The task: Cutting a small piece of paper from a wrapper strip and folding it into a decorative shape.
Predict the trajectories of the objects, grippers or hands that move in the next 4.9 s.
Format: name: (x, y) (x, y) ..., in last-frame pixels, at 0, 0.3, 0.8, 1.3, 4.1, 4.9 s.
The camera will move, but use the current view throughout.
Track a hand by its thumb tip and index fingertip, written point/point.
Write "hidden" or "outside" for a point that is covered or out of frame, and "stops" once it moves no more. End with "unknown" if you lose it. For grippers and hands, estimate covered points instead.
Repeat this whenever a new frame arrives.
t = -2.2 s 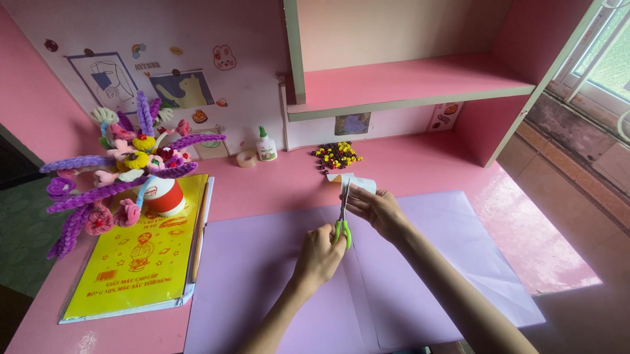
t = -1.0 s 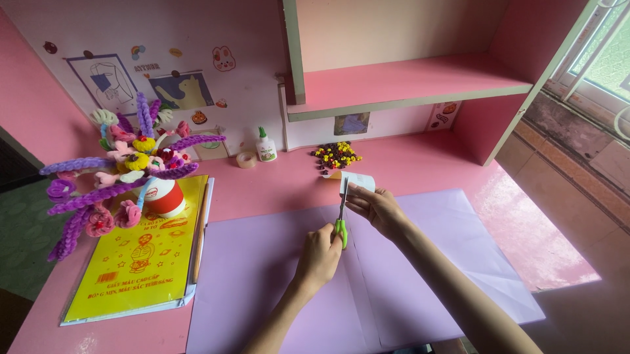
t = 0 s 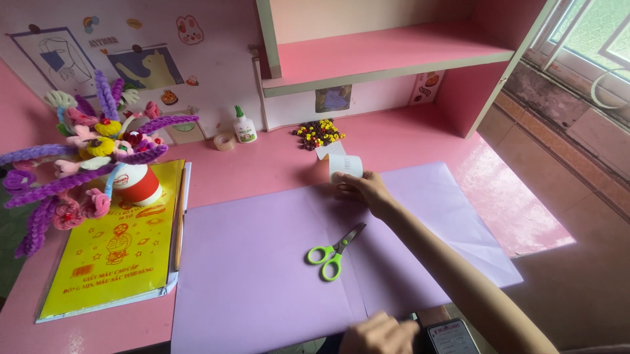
left hand: (393, 334)/(411, 335) outside/(433, 339) (417, 350)/(435, 332) (406, 343)/(434, 326) outside (412, 351)/(434, 349)

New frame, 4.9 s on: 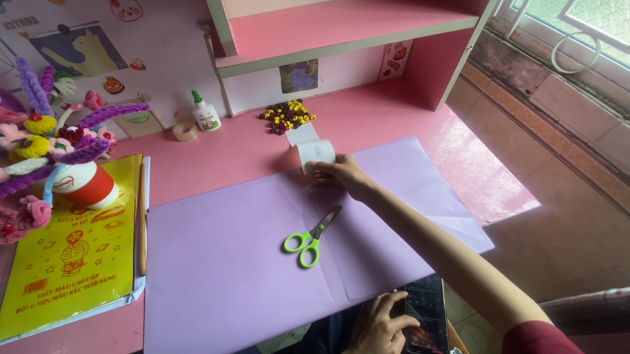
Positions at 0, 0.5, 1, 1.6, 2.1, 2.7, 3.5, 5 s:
white and yellow paper strip: (315, 153) (313, 151) (309, 148) (299, 139) (297, 133) (293, 135) (279, 118) (279, 162)
left hand: (394, 330)/(415, 326) (397, 326)/(416, 317) (401, 321)/(418, 308) (403, 318)/(416, 304) (398, 323)/(412, 318) (402, 322)/(413, 302) (401, 319)/(415, 309) (403, 324)/(413, 311)
right hand: (312, 164)/(309, 164) (310, 163)/(308, 163) (306, 161)/(305, 161) (294, 145)/(292, 149) (293, 135)/(291, 141) (289, 138)/(290, 141) (276, 125)/(280, 130) (294, 136)/(290, 137)

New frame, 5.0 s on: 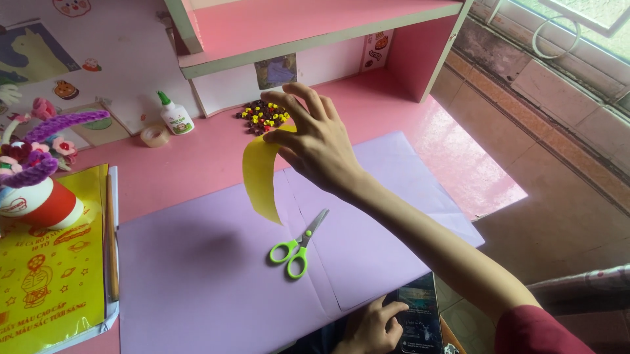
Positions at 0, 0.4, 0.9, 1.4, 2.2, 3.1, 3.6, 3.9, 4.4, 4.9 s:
green-handled scissors: (299, 244) (299, 244) (299, 244) (300, 240) (295, 246) (276, 174) (275, 173) (275, 174) (274, 171) (246, 208)
white and yellow paper strip: (259, 167) (258, 173) (278, 156) (307, 160) (296, 150) (303, 134) (303, 139) (304, 135) (298, 145) (301, 144)
left hand: (396, 322)/(406, 307) (401, 320)/(409, 290) (391, 335)/(411, 338) (290, 246)/(278, 247) (280, 259)/(278, 255) (275, 187)/(273, 197) (275, 192)/(266, 195) (273, 193)/(265, 195) (271, 195)/(263, 196) (239, 226)/(224, 238)
right hand: (273, 138)/(269, 140) (271, 138)/(270, 143) (298, 148)/(320, 150) (308, 146)/(313, 157) (298, 153)/(296, 152) (302, 132)/(300, 132) (297, 136)/(300, 137) (292, 134)/(298, 131) (294, 145)/(296, 146) (298, 146)/(296, 148)

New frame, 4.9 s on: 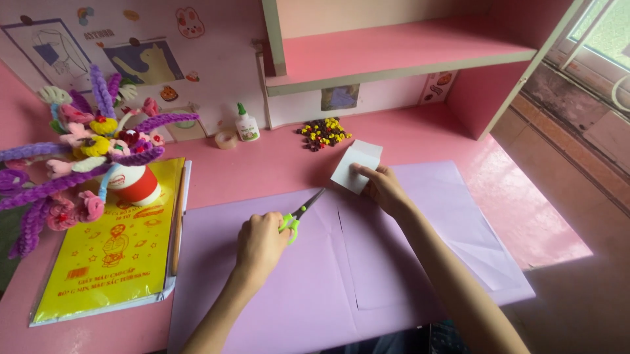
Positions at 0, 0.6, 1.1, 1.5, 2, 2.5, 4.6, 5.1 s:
white and yellow paper strip: (356, 165) (341, 176) (334, 177) (335, 174) (332, 178) (332, 175) (333, 173) (335, 167)
left hand: (288, 231)/(275, 239) outside outside (427, 345)/(446, 321) outside outside (411, 329)/(415, 333) (284, 239)/(280, 233)
right hand: (354, 166)/(351, 168) (341, 174)/(340, 172) (333, 174)/(334, 172) (334, 171)/(334, 169) (331, 177)/(335, 181) (333, 175)/(332, 176) (332, 174)/(331, 173) (332, 166)/(334, 162)

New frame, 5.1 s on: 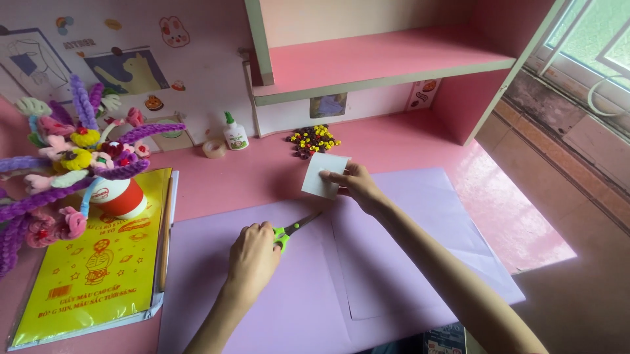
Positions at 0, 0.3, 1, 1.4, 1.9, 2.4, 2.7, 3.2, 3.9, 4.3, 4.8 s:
green-handled scissors: (288, 231) (287, 234) (311, 192) (313, 189) (312, 191) (311, 194) (312, 196) (312, 198) (311, 198) stops
white and yellow paper strip: (324, 175) (327, 171) (336, 165) (335, 168) (330, 170) (331, 170) (331, 171) (338, 172) (330, 183) (331, 184) (332, 178)
left hand: (274, 249)/(269, 244) (266, 248)/(266, 240) (311, 209)/(293, 223) (309, 212)/(297, 210) (309, 210)/(302, 217) (310, 209)/(301, 221) (307, 210)/(302, 222) (307, 212)/(301, 223) (310, 213)/(303, 220) (308, 216)/(301, 223) (307, 217)/(300, 225)
right hand: (320, 174)/(323, 170) (327, 169)/(328, 168) (332, 162)/(330, 166) (333, 165)/(333, 170) (328, 166)/(327, 171) (329, 166)/(328, 171) (329, 165)/(326, 171) (345, 159)/(343, 161) (334, 171)/(335, 171) (328, 175)/(328, 177) (331, 171)/(331, 173)

